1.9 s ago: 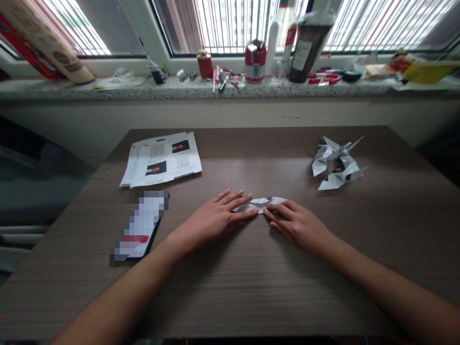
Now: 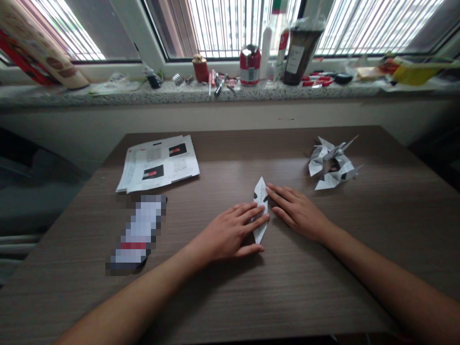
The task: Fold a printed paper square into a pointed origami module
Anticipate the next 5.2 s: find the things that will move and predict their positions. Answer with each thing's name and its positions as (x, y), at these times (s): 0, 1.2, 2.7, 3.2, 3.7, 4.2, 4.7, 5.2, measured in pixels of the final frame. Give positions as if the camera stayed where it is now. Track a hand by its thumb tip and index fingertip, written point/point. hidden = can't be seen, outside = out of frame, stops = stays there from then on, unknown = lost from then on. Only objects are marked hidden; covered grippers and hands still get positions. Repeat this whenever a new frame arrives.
folded printed paper origami piece: (260, 211) (260, 211) (259, 198) (261, 207) (261, 209) (262, 212) (261, 218) (262, 218)
left hand: (264, 252)/(271, 218) (262, 253)/(272, 225) (251, 220)/(255, 202) (255, 223)/(263, 211) (255, 218)/(260, 214) (256, 217)/(259, 215) (254, 213)/(256, 213) (259, 216)/(257, 218)
right hand: (275, 210)/(266, 188) (270, 220)/(263, 194) (272, 223)/(262, 206) (271, 218)/(262, 210) (272, 217)/(263, 214) (271, 216)/(264, 215) (269, 214)/(266, 211) (267, 215)/(268, 216)

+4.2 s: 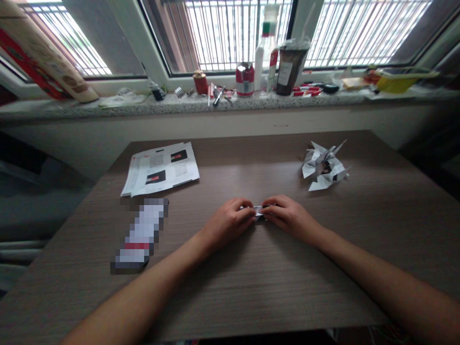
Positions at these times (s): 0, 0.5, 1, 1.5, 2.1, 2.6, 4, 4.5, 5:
left hand: (254, 218)/(256, 216) (252, 214)/(254, 214) (256, 217)/(255, 219) (255, 218)/(253, 219) (245, 216)/(246, 217) (249, 218)/(249, 216) stops
right hand: (267, 217)/(260, 215) (265, 215)/(263, 212) (264, 215)/(265, 217) (264, 216)/(264, 218) (270, 212)/(270, 214) (268, 213)/(268, 214) (269, 216)/(268, 216) (272, 213)/(273, 216) (272, 210)/(273, 210)

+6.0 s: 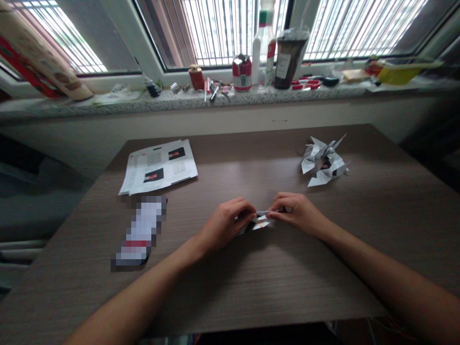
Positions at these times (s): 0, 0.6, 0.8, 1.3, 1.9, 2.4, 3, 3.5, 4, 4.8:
folded printed paper origami piece: (260, 219) (260, 219) (260, 219) (261, 219) (259, 215) (257, 206) (256, 210) stops
left hand: (254, 216)/(254, 218) (252, 217)/(252, 218) (255, 219)/(255, 220) (254, 217)/(254, 218) (250, 215)/(253, 213) (243, 208)/(244, 210) (250, 209)/(252, 212) (249, 210)/(250, 211) (249, 213)/(251, 212) (252, 216)/(253, 214)
right hand: (268, 214)/(271, 218) (274, 214)/(266, 215) (266, 219)/(266, 217) (272, 215)/(267, 219) (273, 209)/(272, 213) (277, 205)/(271, 190) (267, 210)/(265, 212) (266, 208)/(264, 208) (265, 211)/(264, 211) (264, 212)/(264, 213)

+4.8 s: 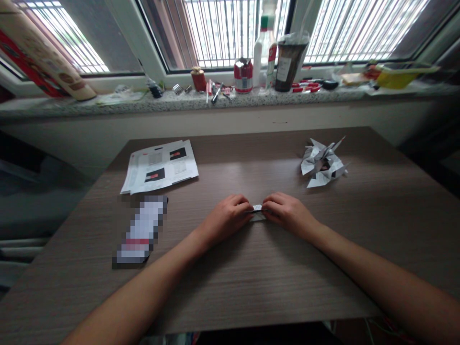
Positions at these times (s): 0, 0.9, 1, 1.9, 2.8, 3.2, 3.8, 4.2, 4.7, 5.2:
folded printed paper origami piece: (257, 212) (258, 213) (258, 214) (263, 219) (265, 220) (266, 221) (262, 220) (260, 215) (261, 217) (264, 217)
left hand: (252, 216)/(253, 214) (254, 224)/(257, 219) (253, 227)/(259, 219) (263, 243)/(271, 220) (262, 233)/(269, 218) (255, 218)/(262, 209) (250, 215)/(251, 205) (251, 211)/(249, 208) (251, 206)/(250, 204) (248, 202)/(248, 201)
right hand: (264, 212)/(263, 213) (269, 221)/(261, 217) (270, 220)/(261, 217) (276, 213)/(265, 208) (269, 211)/(266, 200) (267, 214)/(263, 204) (262, 221)/(257, 209) (264, 217)/(260, 212) (265, 213)/(262, 214) (266, 212)/(263, 213)

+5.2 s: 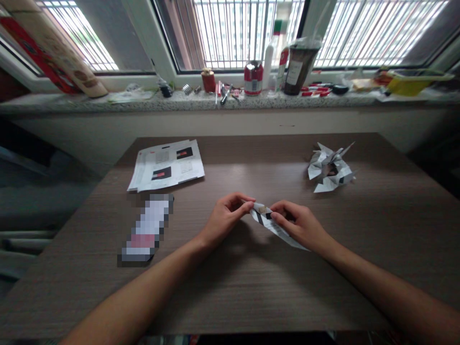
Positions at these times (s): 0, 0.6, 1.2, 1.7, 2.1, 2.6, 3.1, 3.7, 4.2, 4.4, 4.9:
left hand: (255, 204)/(254, 204) (252, 201)/(253, 203) (257, 207)/(257, 206) (255, 208)/(258, 201) (257, 209)/(259, 205) (263, 215)/(262, 217) (259, 210)/(259, 216) (252, 201)/(256, 218) (263, 218)/(261, 223) (258, 209)/(255, 216) (256, 216)/(264, 207)
right hand: (272, 215)/(269, 216) (275, 214)/(272, 215) (274, 216)/(274, 218) (276, 217)/(275, 220) (276, 216)/(274, 220) (269, 221)/(268, 225) (273, 217)/(275, 222) (275, 216)/(275, 223) (271, 219)/(272, 224) (272, 219)/(272, 223) (274, 213)/(269, 210)

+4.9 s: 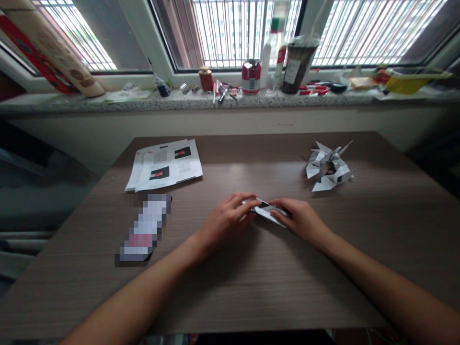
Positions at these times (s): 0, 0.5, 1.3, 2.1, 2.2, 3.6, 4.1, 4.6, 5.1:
folded printed paper origami piece: (266, 212) (265, 204) (263, 202) (262, 202) (261, 202) (268, 205) (264, 211) stops
left hand: (254, 215)/(262, 206) (266, 234)/(272, 209) (261, 230)/(266, 205) (255, 224)/(251, 203) (254, 223)/(251, 202) (264, 228)/(266, 205) (257, 219)/(260, 201) (259, 223)/(260, 201) (255, 222)/(261, 208)
right hand: (272, 212)/(268, 209) (275, 206)/(269, 202) (262, 228)/(266, 195) (262, 228)/(265, 194) unknown

